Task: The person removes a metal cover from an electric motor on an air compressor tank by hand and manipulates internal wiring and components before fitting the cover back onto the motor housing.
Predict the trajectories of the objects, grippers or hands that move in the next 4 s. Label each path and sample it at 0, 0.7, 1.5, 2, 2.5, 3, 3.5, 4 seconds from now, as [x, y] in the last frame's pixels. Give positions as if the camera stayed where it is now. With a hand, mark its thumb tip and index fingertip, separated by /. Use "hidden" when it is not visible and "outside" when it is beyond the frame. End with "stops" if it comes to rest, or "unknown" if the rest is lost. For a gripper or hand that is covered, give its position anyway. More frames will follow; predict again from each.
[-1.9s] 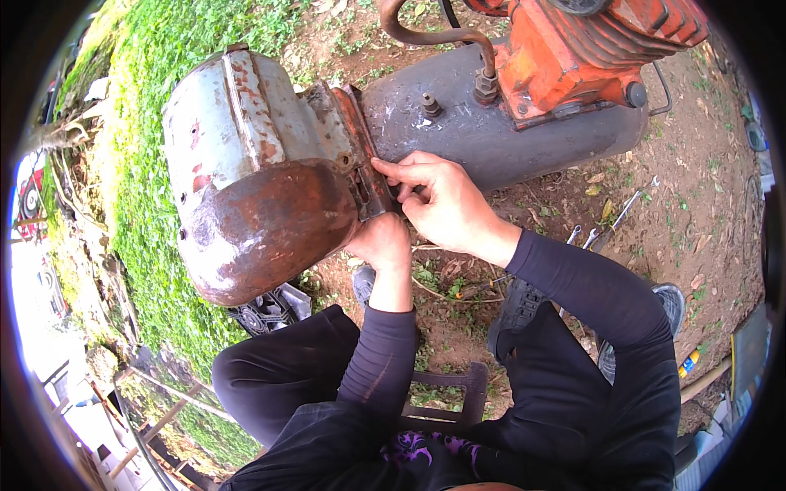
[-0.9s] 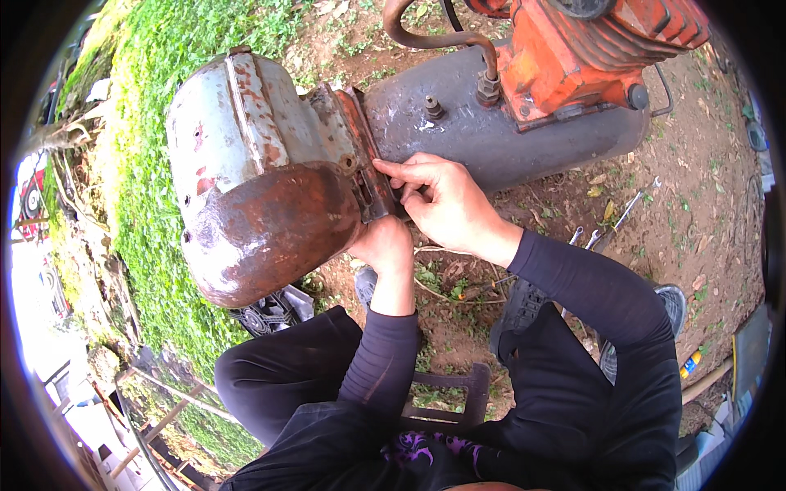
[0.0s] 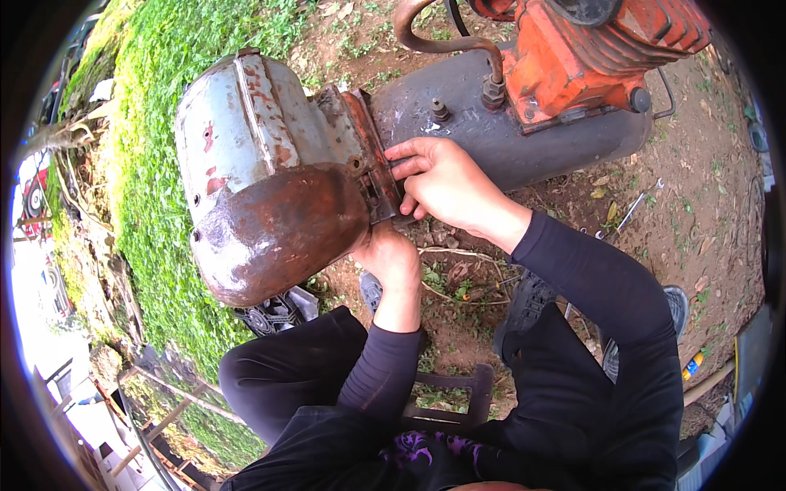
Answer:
air compressor with grey tank, rusty motor and orange pump: [441, 130] [441, 130] [441, 130] [441, 130] [452, 126] [426, 171] [422, 191] [422, 191]
left hand: [383, 207]/[357, 183] [378, 203]/[352, 186] [371, 200]/[348, 190] [381, 185]/[353, 176] [366, 196]/[366, 181] [355, 205]/[341, 196] [350, 209]/[338, 198] [352, 213]/[334, 197]
right hand: [409, 185]/[391, 159] [410, 174]/[389, 146] [348, 69]/[347, 50] [349, 81]/[352, 91] [658, 56]/[649, 59] [669, 165]/[665, 172] [636, 301]/[631, 282] [329, 109]/[344, 91]

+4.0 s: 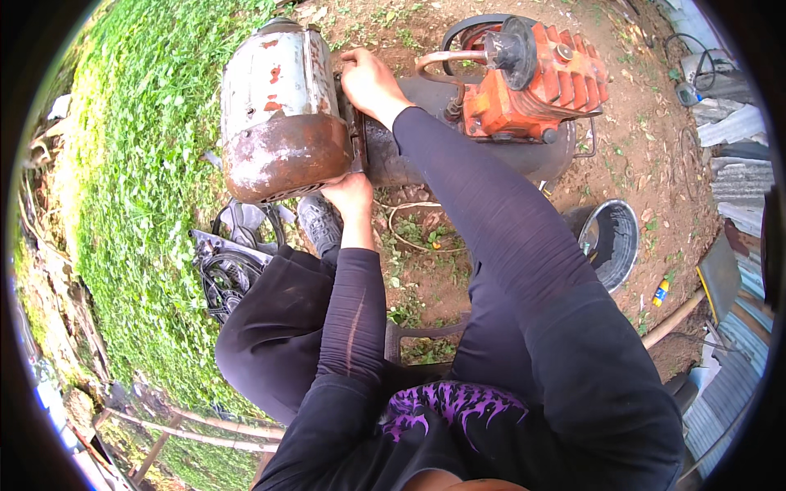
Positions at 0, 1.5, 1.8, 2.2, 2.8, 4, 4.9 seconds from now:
left hand: [349, 159]/[332, 148] [356, 173]/[335, 147] [359, 173]/[335, 151] [353, 175]/[334, 160] [352, 181]/[336, 158] [347, 184]/[337, 161] [347, 183]/[347, 163]
right hand: [346, 66]/[351, 59] [349, 154]/[351, 145] [350, 156]/[353, 149] [361, 141]/[353, 136] [361, 138]/[355, 140] [367, 140]/[365, 143] [367, 131]/[369, 139]

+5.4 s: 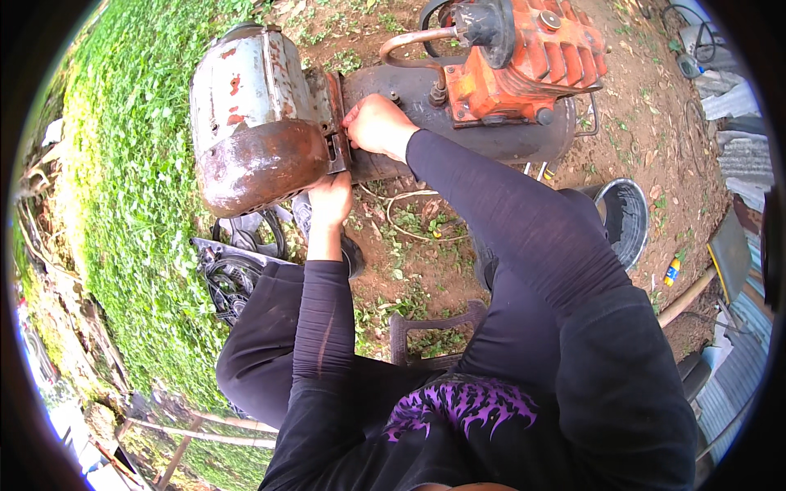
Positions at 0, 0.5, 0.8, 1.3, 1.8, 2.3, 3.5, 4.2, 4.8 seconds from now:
left hand: [338, 179]/[340, 166] [340, 169]/[320, 151] [336, 186]/[327, 173] [322, 173]/[314, 150] [311, 170]/[303, 166] [313, 168]/[304, 155] [327, 148]/[303, 142] stops
right hand: [357, 130]/[352, 133] [356, 129]/[348, 128] [346, 125]/[341, 132] [349, 127]/[346, 130] [340, 124]/[345, 133] [337, 130]/[346, 133] [340, 128]/[349, 129] stops

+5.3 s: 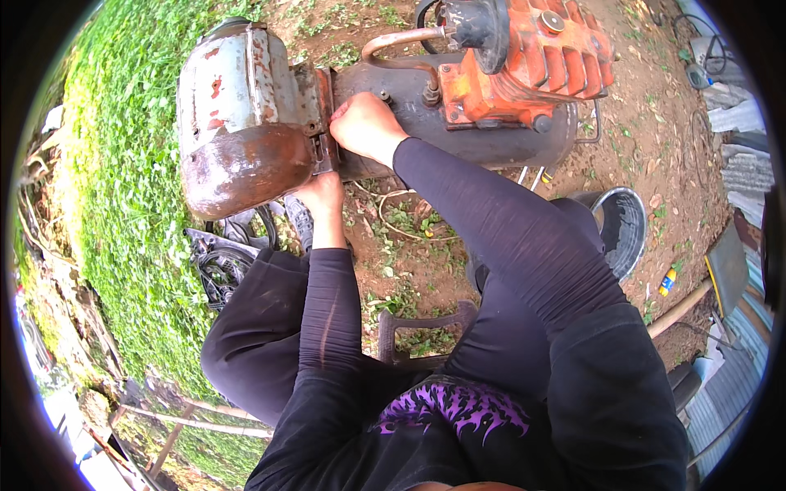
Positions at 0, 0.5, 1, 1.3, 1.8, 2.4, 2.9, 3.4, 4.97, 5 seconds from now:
left hand: [324, 148]/[301, 137] [324, 147]/[300, 138] [326, 146]/[298, 135] [327, 146]/[299, 134] [323, 146]/[302, 135] [324, 152]/[303, 140] [330, 147]/[311, 136] stops
right hand: [337, 126]/[341, 129] [338, 125]/[341, 130] [339, 127]/[340, 126] [339, 125]/[338, 131] [337, 128]/[339, 126] [340, 127]/[342, 129] [346, 129]/[348, 137] [339, 139]/[339, 150] stops

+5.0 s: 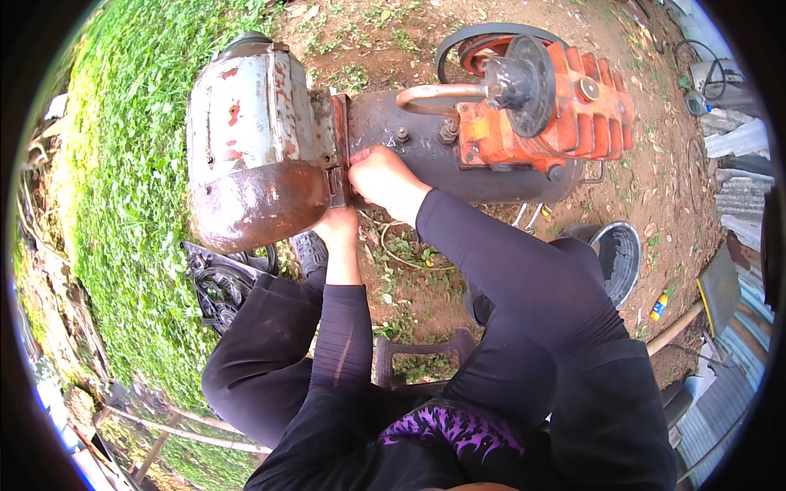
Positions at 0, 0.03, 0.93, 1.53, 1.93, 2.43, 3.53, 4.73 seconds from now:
right hand: [355, 173]/[352, 182] [355, 173]/[351, 182] [354, 180]/[345, 174] [352, 179]/[347, 168] [351, 179]/[348, 168] [351, 177]/[350, 162] stops

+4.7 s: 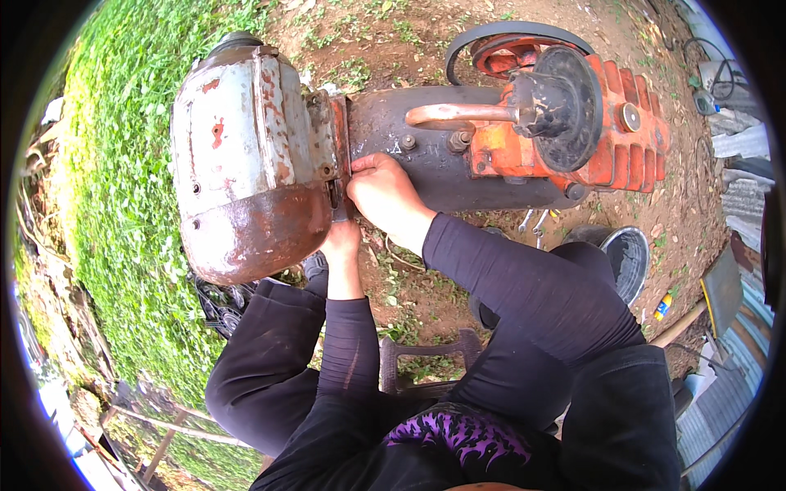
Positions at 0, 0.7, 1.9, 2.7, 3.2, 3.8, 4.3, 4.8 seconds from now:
left hand: [345, 194]/[330, 179] [341, 199]/[326, 183] [333, 200]/[324, 183] [347, 230]/[317, 189] [349, 225]/[304, 186] [351, 221]/[310, 182] [346, 213]/[326, 185] [341, 200]/[322, 180]
right hand: [352, 187]/[355, 169] [352, 187]/[353, 169] [353, 185]/[357, 165] [346, 186]/[345, 167] [338, 193]/[342, 169] [351, 189]/[348, 176] [354, 187]/[341, 170] [353, 188]/[337, 173]

